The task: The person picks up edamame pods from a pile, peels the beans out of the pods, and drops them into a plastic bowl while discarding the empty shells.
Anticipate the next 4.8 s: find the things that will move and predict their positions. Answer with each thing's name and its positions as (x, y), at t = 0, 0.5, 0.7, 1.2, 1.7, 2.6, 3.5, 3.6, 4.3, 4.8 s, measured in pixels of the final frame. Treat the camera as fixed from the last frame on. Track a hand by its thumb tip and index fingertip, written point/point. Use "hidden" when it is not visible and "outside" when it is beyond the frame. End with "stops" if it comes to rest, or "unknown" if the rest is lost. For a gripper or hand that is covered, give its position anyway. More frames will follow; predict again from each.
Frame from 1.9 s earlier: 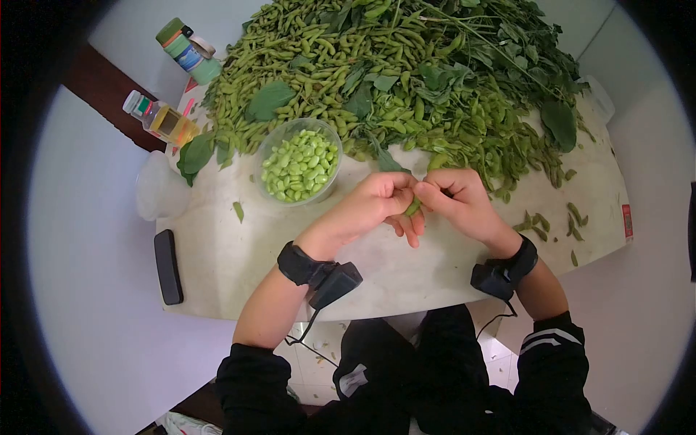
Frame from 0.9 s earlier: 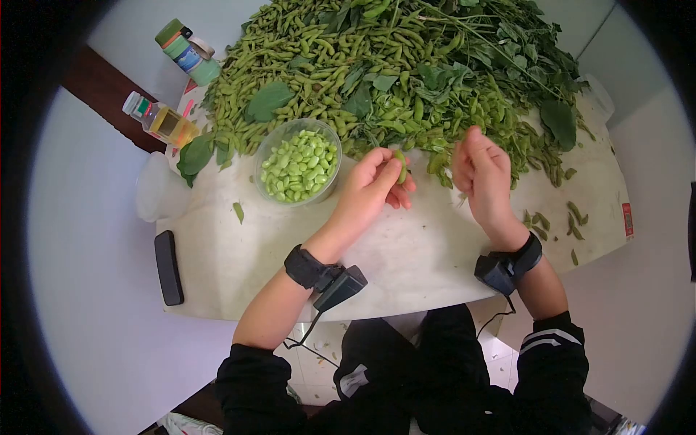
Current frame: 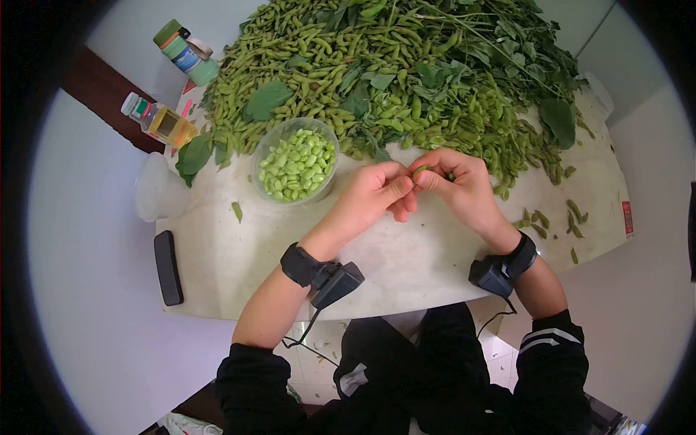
left hand: (411, 176)/(414, 191) (403, 189)/(407, 190) (398, 189)/(408, 186) (410, 184)/(406, 182) (412, 179)/(415, 178) (403, 196)/(403, 193) (408, 174)/(414, 180) (406, 173)/(413, 179) (411, 183)/(415, 186) (406, 188)/(405, 181)
right hand: (417, 175)/(413, 171) (418, 183)/(418, 182) (417, 182)/(421, 184) (420, 169)/(421, 172) (420, 170)/(421, 163) (414, 178)/(429, 187) (416, 169)/(415, 173) (417, 167)/(416, 171) (423, 178)/(415, 173) (422, 182)/(422, 180)

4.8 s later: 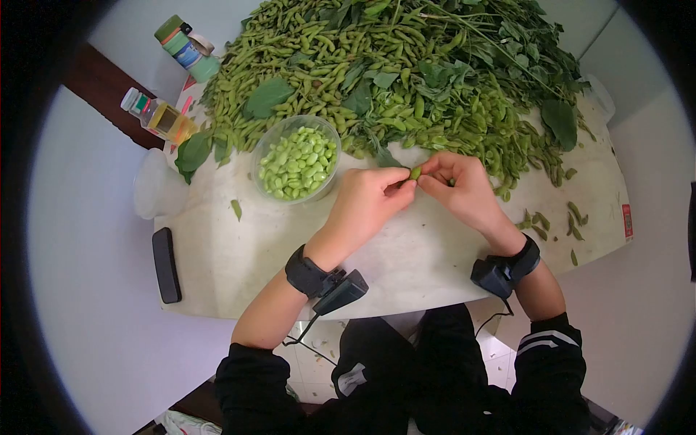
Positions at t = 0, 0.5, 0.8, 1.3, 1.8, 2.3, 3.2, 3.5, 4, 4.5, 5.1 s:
left hand: (408, 188)/(407, 181) (411, 197)/(410, 191) (409, 191)/(409, 190) (409, 178)/(414, 196) (408, 176)/(414, 185) (412, 178)/(414, 179) (407, 169)/(406, 158) (404, 159)/(410, 172) (409, 165)/(410, 182) (410, 186)/(405, 192) (404, 181)/(403, 186)
right hand: (424, 182)/(424, 180) (428, 190)/(431, 187) (429, 188)/(430, 179) (434, 186)/(431, 177) (420, 176)/(421, 179) (437, 159)/(433, 168) (411, 199)/(410, 199) (420, 171)/(428, 191) (424, 164)/(424, 195) (442, 144)/(429, 154) (420, 174)/(418, 164)

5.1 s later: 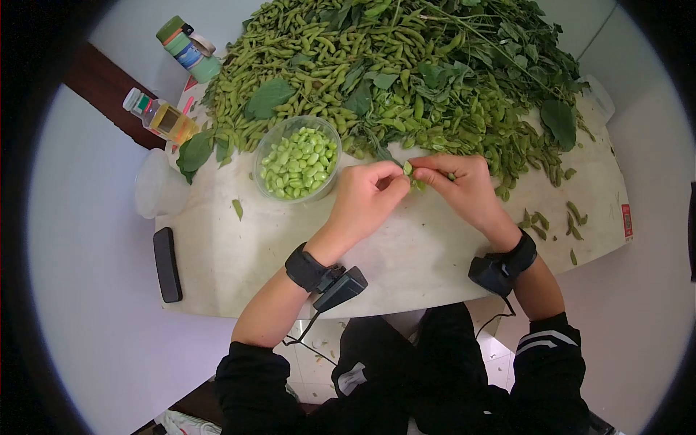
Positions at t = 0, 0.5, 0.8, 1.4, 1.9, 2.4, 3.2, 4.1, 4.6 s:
left hand: (404, 181)/(403, 186) (403, 177)/(402, 183) (409, 188)/(407, 192) (408, 182)/(408, 177) (383, 180)/(405, 155) (386, 188)/(413, 169) (402, 185)/(405, 174) (408, 182)/(407, 173) (409, 173)/(410, 187)
right hand: (419, 174)/(417, 164) (417, 178)/(414, 163) (419, 178)/(415, 172) (457, 139)/(450, 156) (458, 134)/(452, 155) (449, 142)/(438, 150) (437, 155)/(424, 163) (417, 169)/(426, 198) (420, 169)/(422, 198)

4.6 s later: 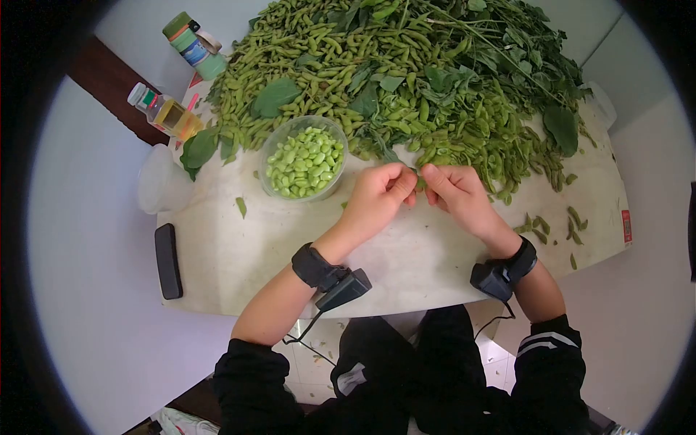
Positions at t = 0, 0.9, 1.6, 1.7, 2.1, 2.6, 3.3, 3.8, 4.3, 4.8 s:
left hand: (414, 175)/(415, 189) (394, 184)/(408, 179) (415, 175)/(411, 200) (412, 168)/(413, 197) (416, 174)/(417, 167) (412, 179)/(414, 184) (410, 168)/(416, 167) (409, 168)/(412, 160) (409, 169)/(415, 196) (417, 191)/(410, 199)
right hand: (426, 171)/(426, 200) (430, 167)/(438, 203) (424, 188)/(422, 203) (423, 185)/(420, 199) (424, 176)/(426, 191) (418, 208)/(433, 215) (466, 132)/(452, 147) (424, 175)/(423, 169) (425, 178)/(424, 163) (428, 176)/(429, 181)

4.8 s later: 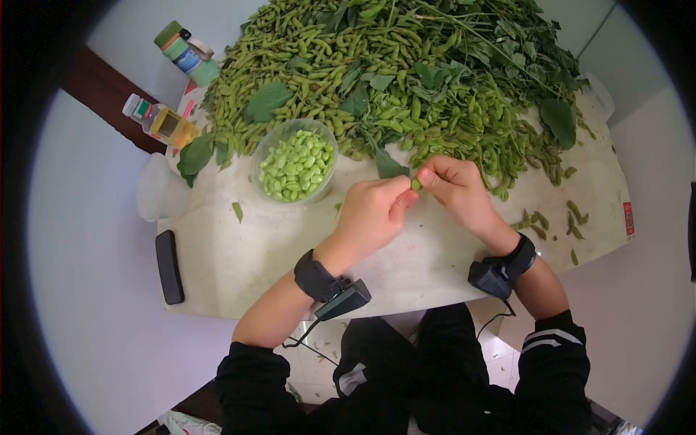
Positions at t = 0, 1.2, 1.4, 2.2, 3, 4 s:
green edamame pod: (416, 183) (414, 168) (414, 170) (416, 176) (409, 174) (416, 178)

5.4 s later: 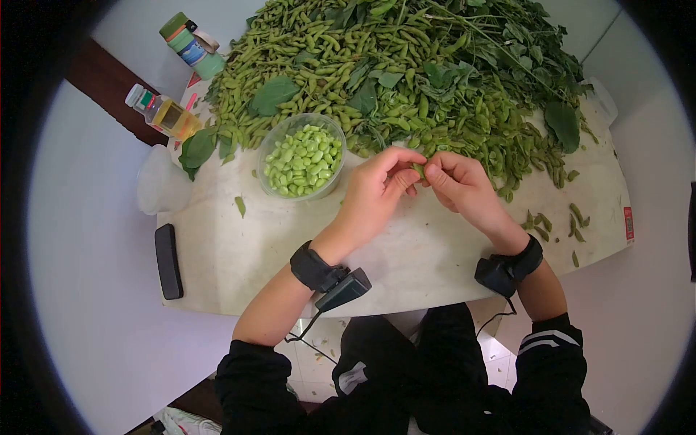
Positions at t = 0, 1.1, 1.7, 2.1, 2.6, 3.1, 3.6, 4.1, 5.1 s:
left hand: (420, 174)/(421, 162) (426, 190)/(416, 188) (418, 171)/(412, 176) (420, 170)/(415, 178) (419, 178)/(415, 182) (413, 168)/(418, 177) (415, 168)/(426, 170) (411, 166)/(411, 168) (420, 187)/(416, 192)
right hand: (427, 168)/(428, 186) (432, 176)/(432, 196) (426, 179)/(426, 192) (426, 180)/(427, 180) (426, 186)/(429, 184) (425, 183)/(429, 180) (475, 134)/(466, 146) (425, 176)/(425, 173) (428, 172)/(437, 185)

